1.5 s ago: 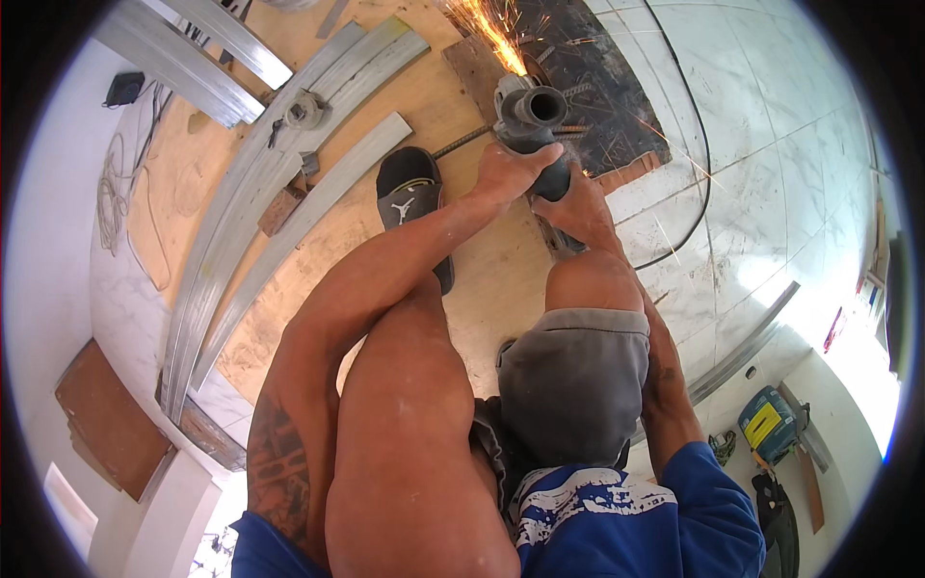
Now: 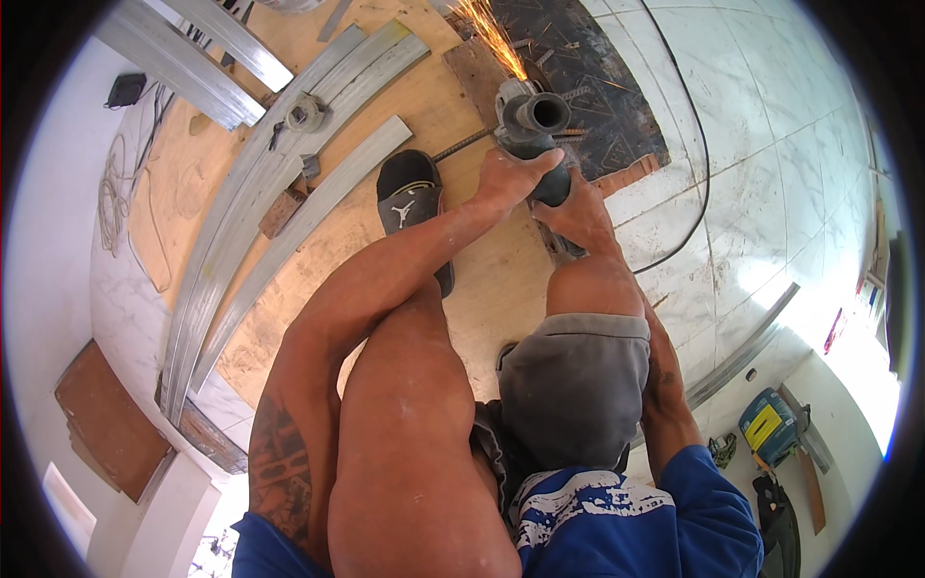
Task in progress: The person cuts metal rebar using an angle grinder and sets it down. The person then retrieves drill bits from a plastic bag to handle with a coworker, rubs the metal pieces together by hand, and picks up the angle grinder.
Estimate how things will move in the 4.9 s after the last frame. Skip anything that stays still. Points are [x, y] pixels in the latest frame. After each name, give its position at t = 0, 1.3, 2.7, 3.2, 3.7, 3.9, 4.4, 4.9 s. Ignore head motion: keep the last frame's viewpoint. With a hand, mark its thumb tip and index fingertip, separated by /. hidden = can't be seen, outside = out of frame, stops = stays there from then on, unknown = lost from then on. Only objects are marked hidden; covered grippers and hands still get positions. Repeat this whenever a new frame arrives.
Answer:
angle grinder: [536, 146] [525, 138] [525, 127] [513, 127] [521, 139] stops
left hand: [559, 152]/[549, 146] [555, 149]/[542, 144] [522, 158]/[499, 145] [463, 142]/[461, 131] [465, 145]/[458, 134] [464, 148]/[460, 134] [501, 155]/[489, 123] [498, 158]/[486, 121]

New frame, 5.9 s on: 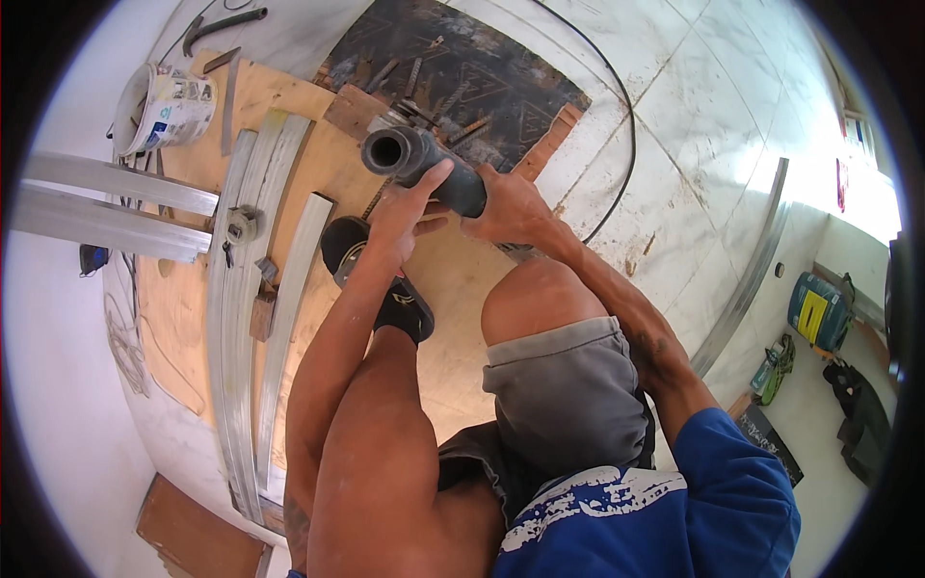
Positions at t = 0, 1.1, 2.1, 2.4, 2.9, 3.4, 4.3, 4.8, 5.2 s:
angle grinder: [434, 168] [433, 164] [441, 161] [434, 163] [438, 160] [442, 157] [437, 157] [460, 122] [526, 114]
left hand: [450, 167]/[444, 172] [456, 157]/[451, 159] [458, 155]/[452, 158] [454, 159]/[447, 157] [457, 158]/[449, 154] [461, 155]/[455, 155] [456, 156]/[445, 150] [494, 122]/[482, 122] [559, 124]/[535, 120]
right hand: [472, 218]/[486, 178] [472, 214]/[487, 177] [474, 214]/[487, 175] [466, 217]/[483, 179] [467, 215]/[484, 176] [471, 212]/[488, 173] [468, 212]/[485, 173] [484, 176]/[514, 141] [531, 176]/[551, 146]

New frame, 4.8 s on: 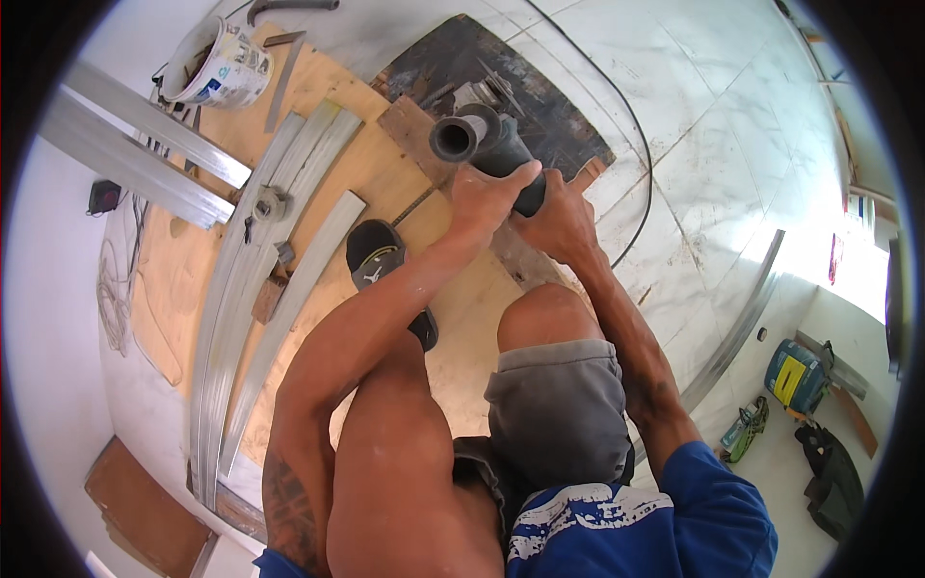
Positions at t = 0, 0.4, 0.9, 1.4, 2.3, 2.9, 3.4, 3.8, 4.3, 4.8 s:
angle grinder: [506, 156] [570, 160] [578, 149] [540, 43] [692, 121] [694, 143] [689, 151] [685, 154] [696, 164] [679, 172]
left hand: [538, 163]/[525, 160] [592, 175]/[570, 168] [596, 164]/[560, 153] [575, 70]/[522, 52] [614, 449]/[654, 413] [545, 434]/[570, 406] [539, 439]/[556, 411] [527, 461]/[538, 435] [509, 502]/[553, 442] [486, 489]/[544, 421]
right hand: [517, 209]/[547, 183] [559, 216]/[578, 194] [560, 212]/[589, 202] [540, 123]/[570, 113] [667, 161]/[692, 147] [674, 178]/[694, 168] [672, 181]/[689, 173] [669, 186]/[686, 177] [672, 184]/[686, 182] [655, 199]/[670, 191]

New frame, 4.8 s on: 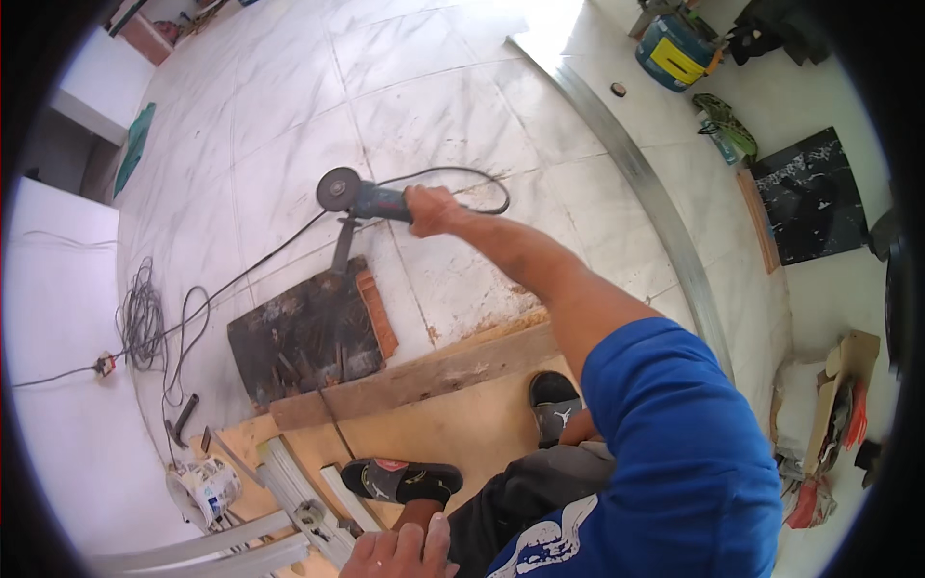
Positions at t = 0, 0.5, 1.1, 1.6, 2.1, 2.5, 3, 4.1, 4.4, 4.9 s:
angle grinder: [379, 202] [415, 205] [420, 206] [415, 206] [431, 206] stops
left hand: [453, 577]/[439, 516] [453, 568]/[443, 512] [450, 559]/[437, 507] [462, 556]/[455, 511] [441, 550]/[438, 495] [438, 547]/[436, 494] [418, 500]/[411, 478] outside outside outside/[411, 577]
right hand: [418, 217]/[415, 194] [456, 212]/[449, 191] [452, 218]/[448, 189] [439, 218]/[439, 187] [453, 209]/[453, 185] [487, 194]/[493, 180] [486, 188]/[490, 169] [791, 499]/[791, 483] [811, 433]/[804, 427] [846, 353]/[836, 352]

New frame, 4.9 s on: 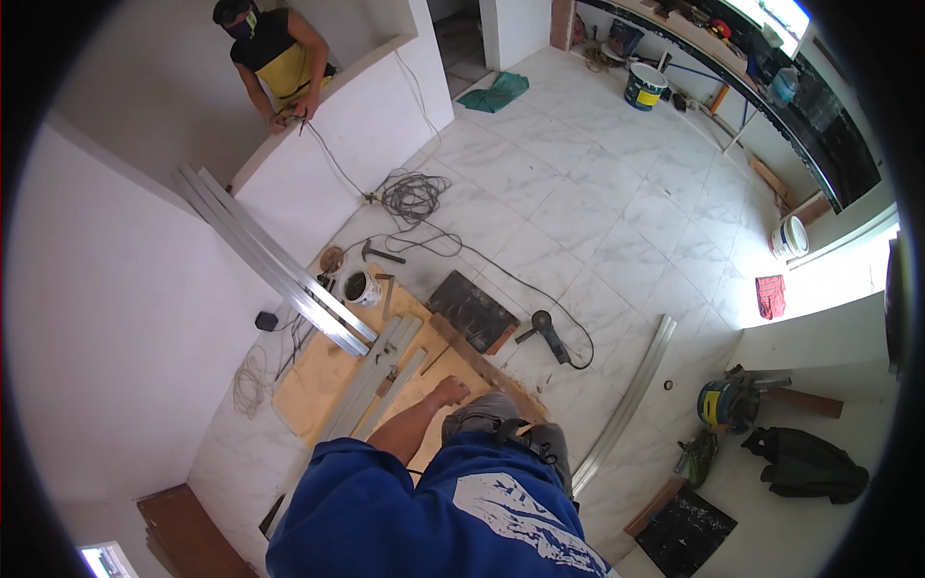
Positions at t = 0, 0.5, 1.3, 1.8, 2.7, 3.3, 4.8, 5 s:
left hand: [471, 385]/[466, 390] [500, 372]/[498, 378] [605, 381]/[597, 382] [665, 384]/[654, 385] [697, 442]/[694, 434] [692, 443]/[687, 438] [753, 392]/[742, 387] [765, 382]/[756, 378]
right hand: [572, 495]/[573, 497] [606, 493]/[610, 492] [644, 531]/[634, 533] [699, 506]/[690, 509] [728, 414]/[729, 410] [727, 409]/[729, 407] [770, 376]/[768, 375] [773, 369]/[772, 367]

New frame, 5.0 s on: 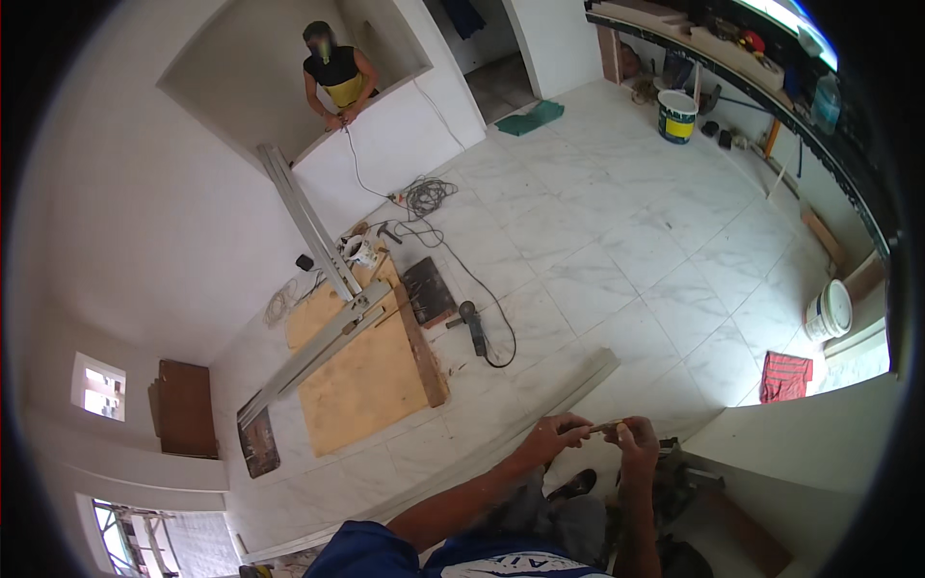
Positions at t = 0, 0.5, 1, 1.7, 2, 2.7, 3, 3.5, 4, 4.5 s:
metal drill bit: [604, 426] [598, 451] [592, 478] [615, 527] [648, 507] hidden hidden hidden hidden hidden
olive canvas tool bag: [662, 479] [662, 479] [662, 479] [662, 479] [662, 479] [660, 474] [660, 476] [657, 481] [670, 486] [622, 475]
left hand: [590, 426]/[591, 420] [584, 446]/[586, 441] [580, 469]/[581, 468] [565, 483]/[563, 477] [561, 479]/[558, 474] [642, 497]/[648, 490] [634, 506]/[640, 505] [652, 468]/[649, 460] [651, 488]/[649, 483] [594, 478]/[593, 470]
right hand: [624, 420]/[627, 417] [619, 448]/[619, 451] [609, 487]/[599, 494] [622, 536]/[618, 539] [650, 510]/[649, 516] [656, 492]/[655, 503] [652, 495]/[647, 507] [651, 505]/[645, 509] [660, 518]/[657, 522] [599, 504]/[607, 503]

